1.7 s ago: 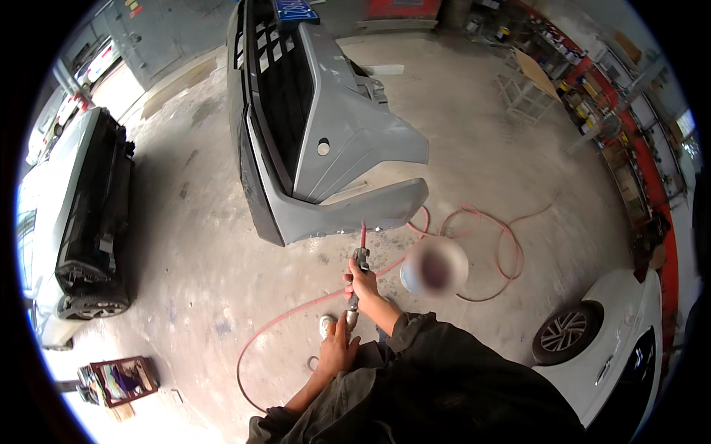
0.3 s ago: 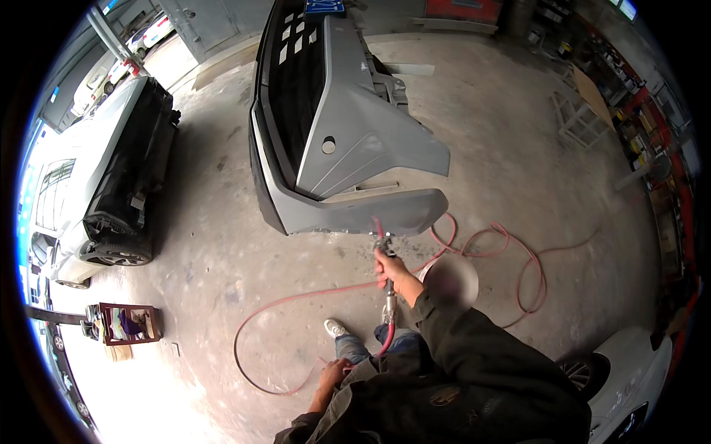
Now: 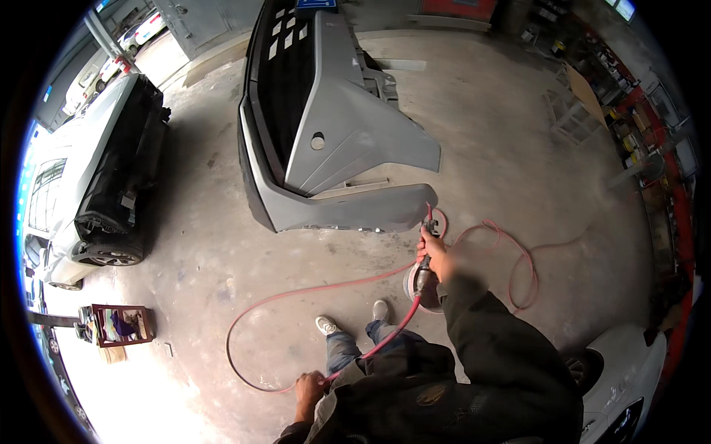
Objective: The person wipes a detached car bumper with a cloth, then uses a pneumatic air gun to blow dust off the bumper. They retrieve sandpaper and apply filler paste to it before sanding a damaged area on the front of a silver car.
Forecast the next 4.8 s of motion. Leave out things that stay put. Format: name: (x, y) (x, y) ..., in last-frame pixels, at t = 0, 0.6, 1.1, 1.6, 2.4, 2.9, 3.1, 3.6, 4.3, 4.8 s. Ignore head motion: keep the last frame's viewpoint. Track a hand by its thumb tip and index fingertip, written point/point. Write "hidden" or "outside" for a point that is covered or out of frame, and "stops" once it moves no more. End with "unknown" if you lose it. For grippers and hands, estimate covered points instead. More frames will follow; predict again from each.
black air blow gun with red nozzle: (429, 233) (423, 227) (402, 232) (412, 228) (360, 241) (374, 227) (364, 211) (329, 211) (290, 172) (282, 135)
red air hose: (322, 287) (327, 287) (325, 286) (325, 286) (306, 292) (305, 291) (305, 292) (295, 294) (278, 299) (269, 303)
left hand: (326, 382)/(322, 380) (318, 387)/(316, 387) (319, 386)/(316, 388) (320, 386)/(317, 387) (328, 390)/(328, 392) (330, 391)/(331, 390) (331, 388)/(330, 390) (334, 375)/(328, 378) (330, 368)/(324, 375) (329, 366)/(322, 375)
right hand: (421, 226)/(422, 241) (412, 227)/(417, 242) (392, 234)/(399, 248) (403, 231)/(409, 245) (355, 252)/(370, 260) (364, 235)/(379, 245) (355, 215)/(369, 227) (322, 222)/(341, 225) (284, 183)/(306, 184) (274, 147)/(299, 155)

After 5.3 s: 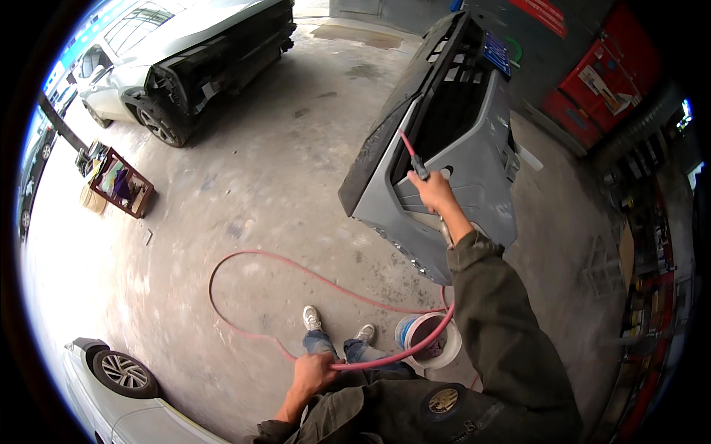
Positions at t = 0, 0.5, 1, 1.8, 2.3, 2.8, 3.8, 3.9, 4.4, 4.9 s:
black air blow gun with red nozzle: (420, 168) (412, 254) (456, 282) (462, 297) (439, 313) (451, 334) (429, 316) (428, 313) stops
red air hose: (306, 270) (301, 267) (317, 269) (336, 276) (356, 290) (351, 314) (350, 278) (349, 277) (351, 285) (352, 287)
left hand: (344, 364)/(329, 367) (340, 375)/(327, 374) (335, 374)/(326, 371) (344, 376)/(327, 378) (341, 379)/(326, 379) (320, 394)/(303, 390) (338, 424)/(325, 422) (336, 424)/(324, 421) (325, 421)/(319, 417) (326, 420)/(322, 416)
right hand: (413, 174)/(426, 193) (405, 263)/(417, 267) (446, 285)/(449, 297) (454, 298)/(455, 312) (433, 313)/(432, 326) (444, 329)/(440, 345) (422, 314)/(424, 323) (421, 314)/(423, 322) (418, 305)/(416, 314) (422, 307)/(420, 317)

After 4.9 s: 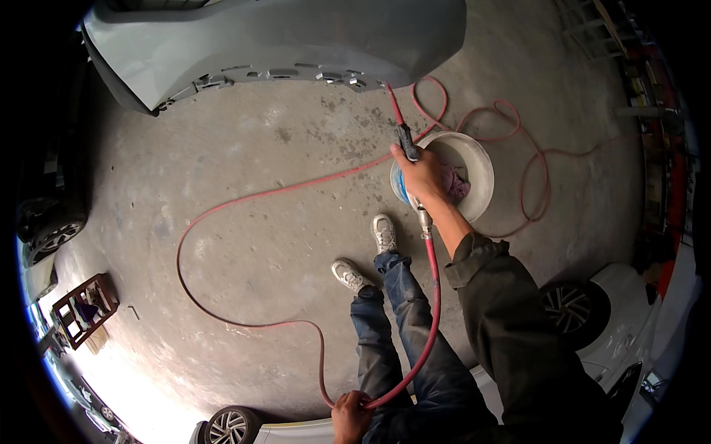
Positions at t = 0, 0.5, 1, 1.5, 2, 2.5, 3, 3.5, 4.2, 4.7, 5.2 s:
black air blow gun with red nozzle: (407, 142) (397, 142) (394, 151) (397, 143) (367, 149) (345, 154) (432, 177) (412, 203) (447, 208) (475, 283) (517, 372)
red air hose: (273, 192) (275, 190) (274, 191) (276, 192) (264, 195) (259, 196) (275, 192) (261, 195) (271, 191) (265, 198) (269, 203)
left hand: (375, 402)/(367, 401) (373, 396)/(365, 396) (346, 319)/(341, 321) (345, 313)/(340, 316) (343, 319)/(341, 317) (354, 327)/(347, 327) (377, 342)/(372, 341) (397, 361)/(394, 353) (416, 353)/(403, 328) (399, 389)/(391, 353) outside/(441, 414)
right hand: (393, 146)/(403, 161) (383, 148)/(393, 163) (380, 152)/(387, 164) (385, 142)/(390, 155) (357, 153)/(367, 157) (340, 162)/(351, 162) (418, 181)/(423, 185) (395, 208)/(404, 212) (434, 203)/(427, 222) (460, 281)/(442, 263) (536, 326)/(514, 328)

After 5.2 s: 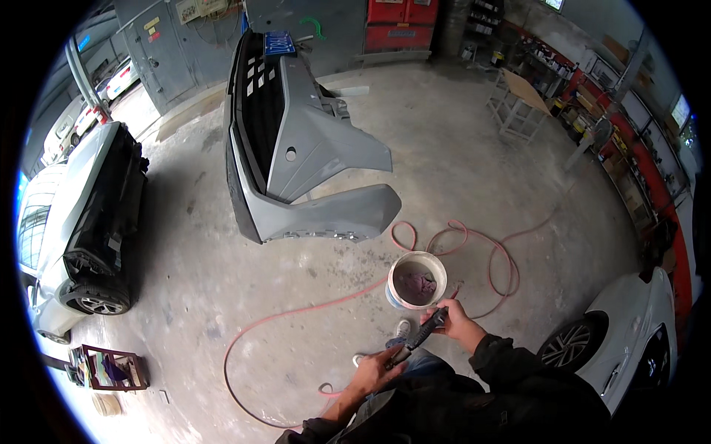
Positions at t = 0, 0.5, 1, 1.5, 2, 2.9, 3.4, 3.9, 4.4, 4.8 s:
black air blow gun with red nozzle: (433, 322) (435, 333) (442, 333) (446, 330) (485, 326) (537, 356) (551, 302) (542, 218) (504, 147) (501, 121)
red air hose: (309, 307) (306, 310) (300, 313) (298, 313) (303, 309) (326, 304) stops
left hand: (403, 363)/(399, 344) (409, 370)/(404, 353) (416, 371)/(406, 356) (414, 373)/(407, 365) (354, 358)/(345, 354) (349, 390)/(339, 391) (496, 293)/(495, 292) (542, 223)/(538, 235) (509, 149)/(509, 158) (504, 123)/(506, 131)
right hand: (440, 304)/(430, 310) (444, 313)/(442, 321) (450, 303)/(448, 307) (453, 292)/(453, 296) (495, 290)/(493, 295) (545, 332)/(543, 336) (561, 282)/(558, 286) (555, 220)/(551, 223) (541, 159)/(541, 164) (570, 121)/(568, 122)

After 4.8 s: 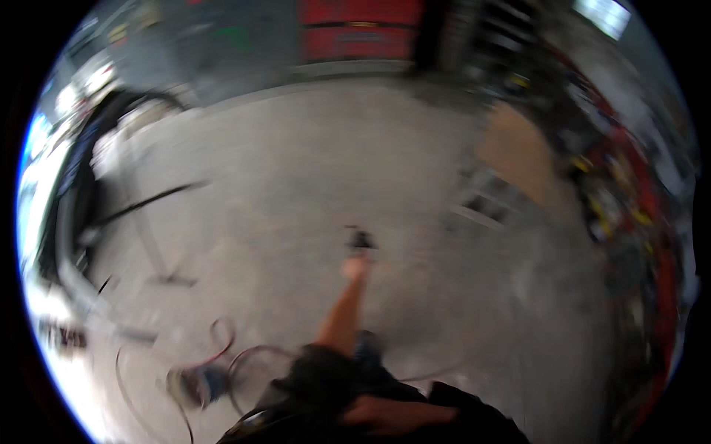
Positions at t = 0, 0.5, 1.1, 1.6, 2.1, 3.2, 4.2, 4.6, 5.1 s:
black air blow gun with red nozzle: (360, 241) (438, 196) (474, 171) hidden hidden hidden hidden hidden hidden
dark gray rectangular metal scraper: hidden hidden hidden hidden hidden hidden (666, 203) (661, 218) (646, 243)
gray rectangular metal scraper: hidden hidden hidden hidden hidden hidden (665, 202) (659, 217) (646, 246)
left hand: (361, 248)/(365, 262) (441, 199)/(437, 207) (473, 177)/(470, 175) (517, 162)/(517, 165) (598, 166)/(597, 169) (619, 208)/(618, 210) (621, 209)/(621, 209) (642, 211)/(641, 213) (647, 241)/(646, 244)
right hand: (350, 430)/(352, 420) (515, 234)/(510, 237) (573, 216)/(570, 220) (588, 170)/(586, 172) (615, 197)/(613, 196) (658, 207)/(659, 207) (666, 203)/(666, 207) (660, 219)/(659, 220) (645, 242)/(644, 244)

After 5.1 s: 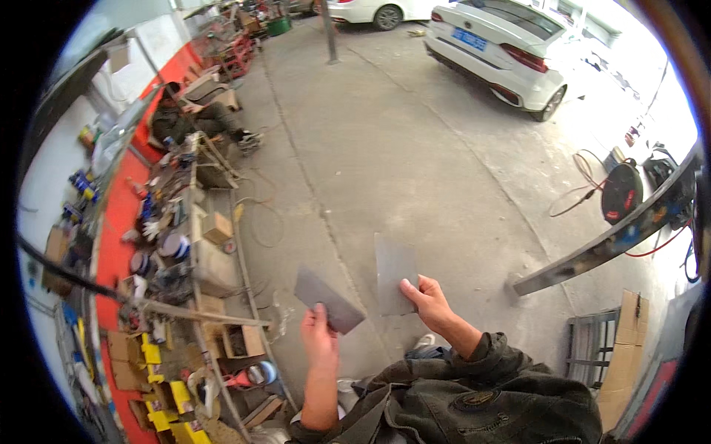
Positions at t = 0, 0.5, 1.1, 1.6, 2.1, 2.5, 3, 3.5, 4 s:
dark gray rectangular metal scraper: (329, 301) (441, 223) (505, 118) (538, 97) (563, 93) (583, 93) (598, 92) (604, 93) hidden
gray rectangular metal scraper: (397, 273) (475, 202) (523, 123) (553, 109) (574, 112) (588, 100) (602, 106) (607, 99) (614, 98)
left hand: (318, 307)/(326, 300) (442, 217)/(449, 225) (503, 114)/(496, 119) (536, 93)/(533, 96) (561, 90)/(559, 93) (582, 91)/(579, 92) (598, 91)/(595, 91) (605, 94)/(603, 93) (612, 94)/(613, 100)
right hand: (398, 290)/(392, 289) (478, 201)/(471, 202) (520, 122)/(519, 128) (553, 109)/(552, 113) (575, 112)/(575, 115) (585, 99)/(584, 96) (602, 105)/(602, 106) (607, 98)/(607, 99) (615, 98)/(614, 98)

